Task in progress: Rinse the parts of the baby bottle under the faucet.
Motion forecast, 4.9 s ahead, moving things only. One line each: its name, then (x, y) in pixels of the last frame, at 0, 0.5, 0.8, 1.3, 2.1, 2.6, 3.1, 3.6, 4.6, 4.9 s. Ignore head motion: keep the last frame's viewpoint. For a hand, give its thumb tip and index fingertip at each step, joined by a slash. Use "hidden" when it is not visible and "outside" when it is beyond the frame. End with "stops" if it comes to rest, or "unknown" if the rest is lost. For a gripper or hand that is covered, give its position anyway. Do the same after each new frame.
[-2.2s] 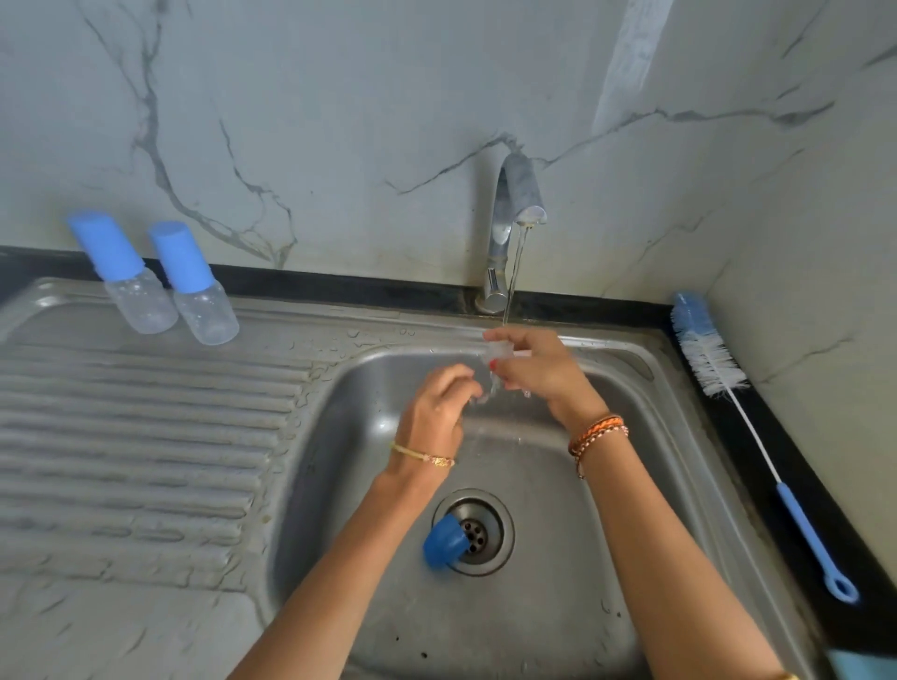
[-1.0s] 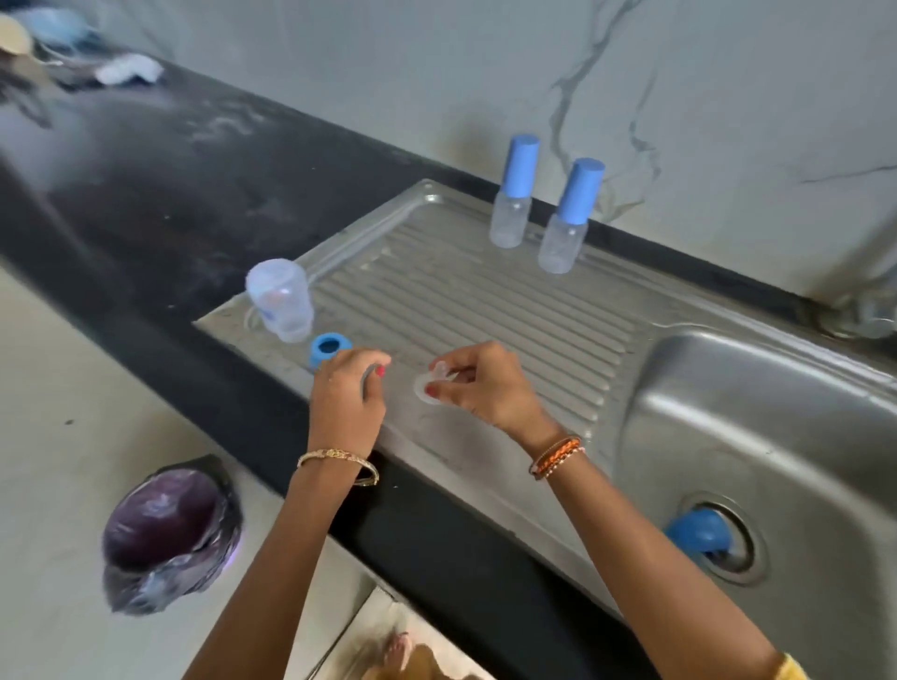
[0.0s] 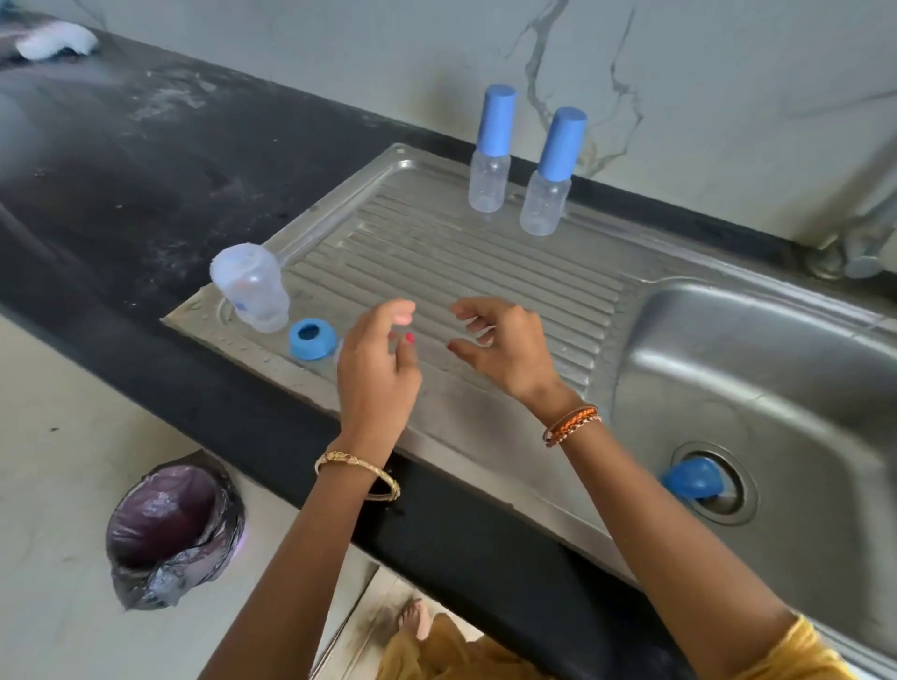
dark blue dome cap: (694, 480) (694, 480) (692, 480) (726, 431) (857, 323) (861, 326) (877, 304) (855, 310) (884, 314) (890, 317)
left hand: (397, 336)/(412, 301) (724, 422)/(720, 396) (729, 445)/(710, 423) (718, 432)/(695, 411) (824, 299)/(861, 318) (840, 286)/(860, 313) (840, 278)/(860, 297) (831, 272)/(851, 295) (856, 275)/(895, 311) outside
right hand: (449, 343)/(451, 309) (723, 427)/(721, 408) (707, 471)/(711, 458) (747, 434)/(739, 410) (871, 311)/(846, 345) outside/(875, 336) outside/(876, 309) (890, 304)/(870, 330) (896, 323)/(889, 326) (889, 337)/(868, 334)

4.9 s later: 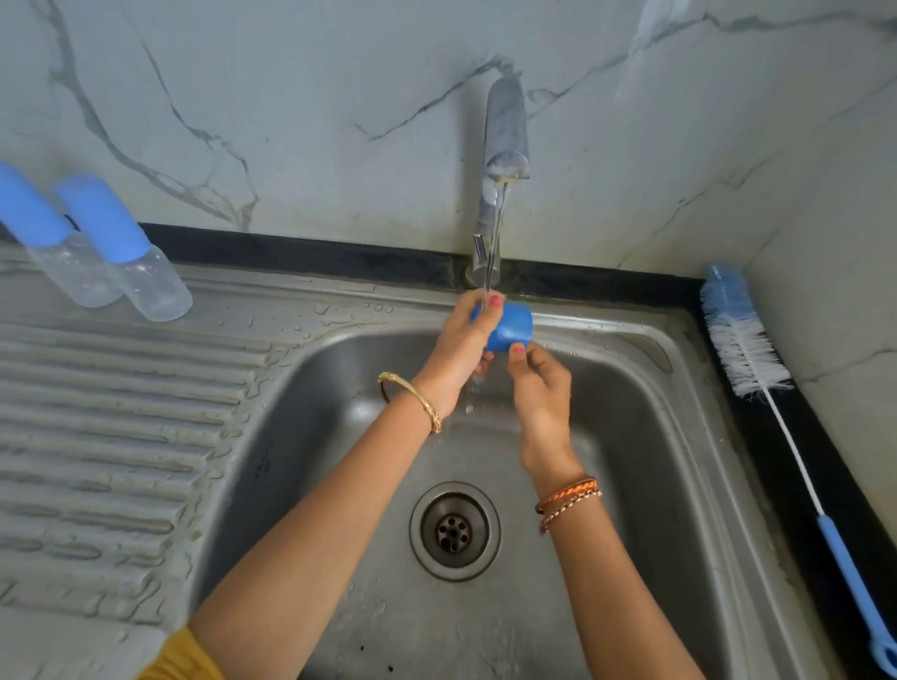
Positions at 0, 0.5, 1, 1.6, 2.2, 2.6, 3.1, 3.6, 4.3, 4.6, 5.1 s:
dark blue dome cap: (506, 325) (476, 343) (514, 324) (482, 318) (480, 338) (489, 319) (479, 314) (491, 330) (481, 313) (493, 319) (481, 298)
left hand: (496, 299)/(503, 303) (471, 347)/(476, 310) (496, 299)/(512, 288) (464, 318)/(484, 300) (459, 337)/(467, 318) (466, 319)/(477, 288) (446, 305)/(466, 293) (475, 285)/(490, 324) (455, 281)/(486, 293) (490, 307)/(506, 292) (476, 293)/(477, 264)
right hand: (512, 346)/(493, 348) (492, 327)/(479, 335) (502, 354)/(494, 337) (494, 339)/(481, 322) (490, 328)/(485, 323) (473, 344)/(476, 331) (463, 324)/(472, 342) (482, 348)/(490, 359) (477, 317)/(461, 344) (495, 334)/(471, 328) (497, 293)/(481, 297)

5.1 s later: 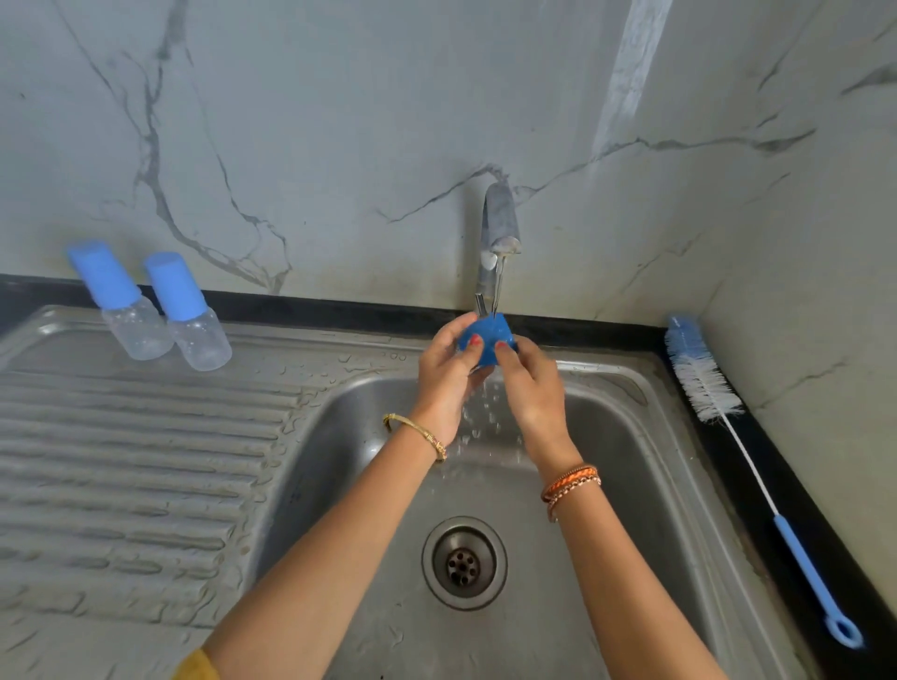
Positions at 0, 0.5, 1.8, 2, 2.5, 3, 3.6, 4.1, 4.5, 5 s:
dark blue dome cap: (488, 339) (508, 389) (454, 498) (450, 523) (81, 544) outside outside stops
left hand: (481, 338)/(481, 316) (487, 394)/(515, 363) (336, 519)/(352, 502) (286, 532)/(299, 521) outside outside outside (298, 552)/(283, 543) (458, 505)/(451, 475) (476, 429)/(478, 414)
right hand: (499, 337)/(485, 341) (513, 366)/(486, 376) (430, 517)/(445, 462) (420, 552)/(453, 487) (45, 593)/(96, 509) outside outside (379, 522)/(361, 530) (473, 481)/(492, 435) (469, 300)/(505, 333)

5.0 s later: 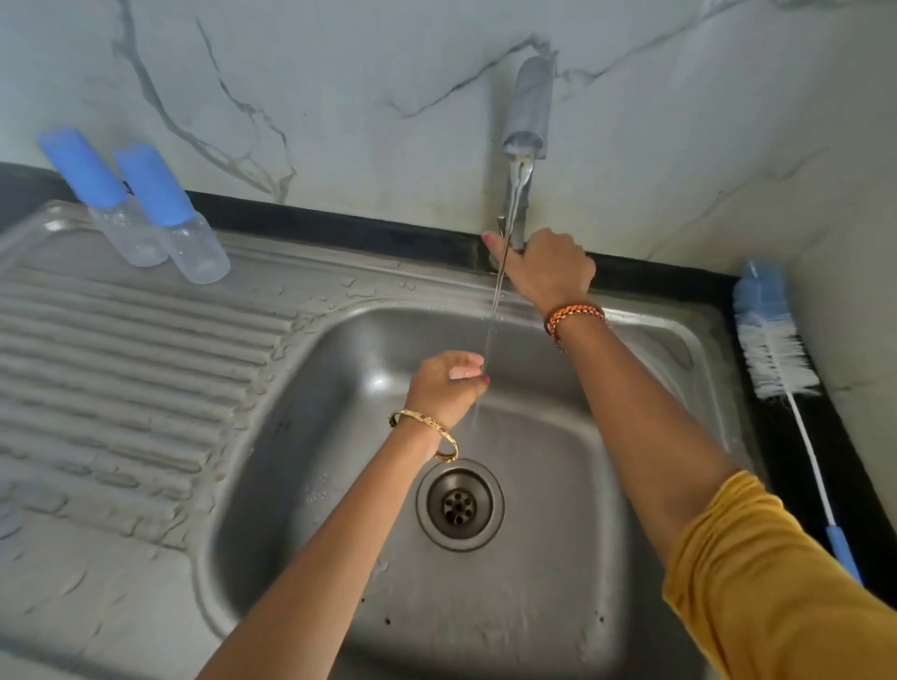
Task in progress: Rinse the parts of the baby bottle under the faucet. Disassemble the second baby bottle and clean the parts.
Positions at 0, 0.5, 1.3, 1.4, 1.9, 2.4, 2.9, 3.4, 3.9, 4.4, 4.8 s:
clear slim baby bottle body: (196, 251) (196, 251) (196, 251) (196, 251) (196, 251) (190, 244) (241, 282) (376, 436) (362, 434) (361, 449) (394, 451)
light blue cylindrical cap: (153, 179) (153, 179) (153, 179) (153, 179) (153, 179) (167, 178) (253, 207) (428, 468) (417, 476) (412, 489) (425, 493)
light blue collar with nipple: (172, 215) (172, 215) (172, 215) (172, 215) (172, 215) (185, 214) (255, 245) (407, 445) (394, 449) (391, 464) (419, 469)
left hand: (481, 377)/(485, 361) (480, 380)/(477, 362) (264, 357)/(247, 320) (214, 322)/(190, 285) (202, 261)/(157, 235) (219, 253)/(190, 234) (285, 315)/(236, 258) (349, 466)/(364, 409) (338, 445)/(359, 406) (339, 466)/(376, 423) (359, 462)/(397, 426)
right hand: (490, 225)/(530, 268) (501, 289)/(507, 320) (314, 377)/(341, 322) (248, 311)/(275, 264) (134, 211)/(203, 168) (155, 208)/(196, 181) (235, 242)/(263, 226) (428, 435)/(427, 461) (425, 445)/(429, 461) (405, 505)/(429, 425) (440, 502)/(453, 466)

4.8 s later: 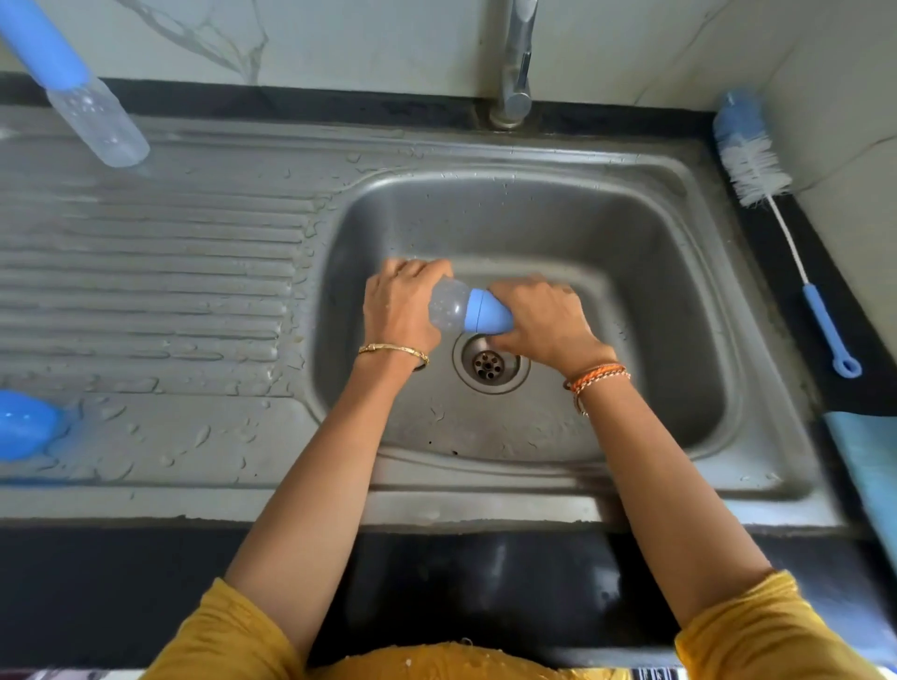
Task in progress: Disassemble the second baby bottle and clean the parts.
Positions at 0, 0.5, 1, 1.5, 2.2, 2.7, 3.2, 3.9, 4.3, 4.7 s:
clear slim baby bottle body: (443, 304) (431, 316) (419, 315) (464, 322) (460, 304) (449, 306) (444, 286) (448, 286) (450, 292) (428, 295)
light blue cylindrical cap: (496, 313) (511, 353) (497, 350) stops
light blue collar with nipple: (474, 310) (467, 308) (454, 302) (496, 336) (514, 307) (500, 306) (502, 290) (501, 299) (504, 299) (517, 300)
left hand: (416, 314)/(447, 276) (423, 344)/(429, 288) (430, 351)/(415, 294) (435, 318)/(478, 290) (475, 332)/(455, 271) (426, 260)/(427, 294) (442, 273)/(425, 236) (441, 283)/(432, 270) (442, 269)/(425, 264) (411, 266)/(410, 281)
right hand: (494, 337)/(499, 307) (506, 377)/(523, 334) (487, 393)/(488, 331) (467, 375)/(480, 366) (497, 326)/(505, 297) (485, 330)/(491, 296) (491, 281)/(494, 267) (480, 305)/(487, 286) (490, 322)/(491, 275) (499, 312)/(505, 273)

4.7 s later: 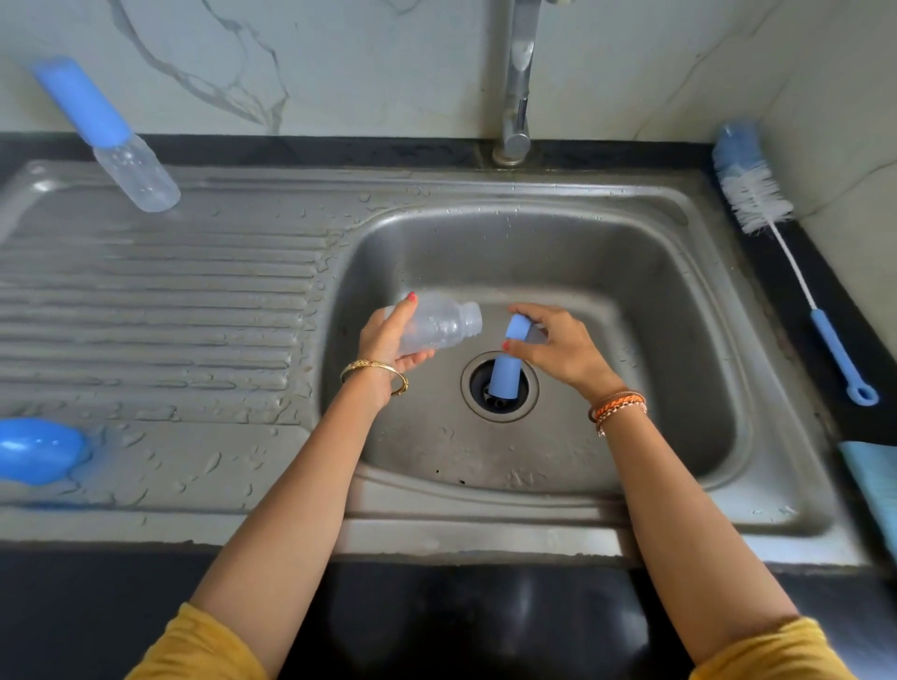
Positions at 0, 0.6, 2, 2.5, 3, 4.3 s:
clear slim baby bottle body: (433, 325) (457, 409) (482, 373) stops
light blue collar with nipple: (520, 329) (530, 342) (532, 301) (525, 300) (517, 299) (515, 286)
left hand: (416, 298)/(415, 312) (461, 415)/(435, 382) (531, 301)/(539, 287) (527, 293)/(532, 283) (513, 291)/(529, 281) (509, 283)/(523, 269)
right hand: (502, 341)/(509, 303) (508, 343)/(524, 336) (525, 311)/(528, 300) (524, 307)/(503, 295) (518, 298)/(498, 293) (523, 295)/(502, 273)

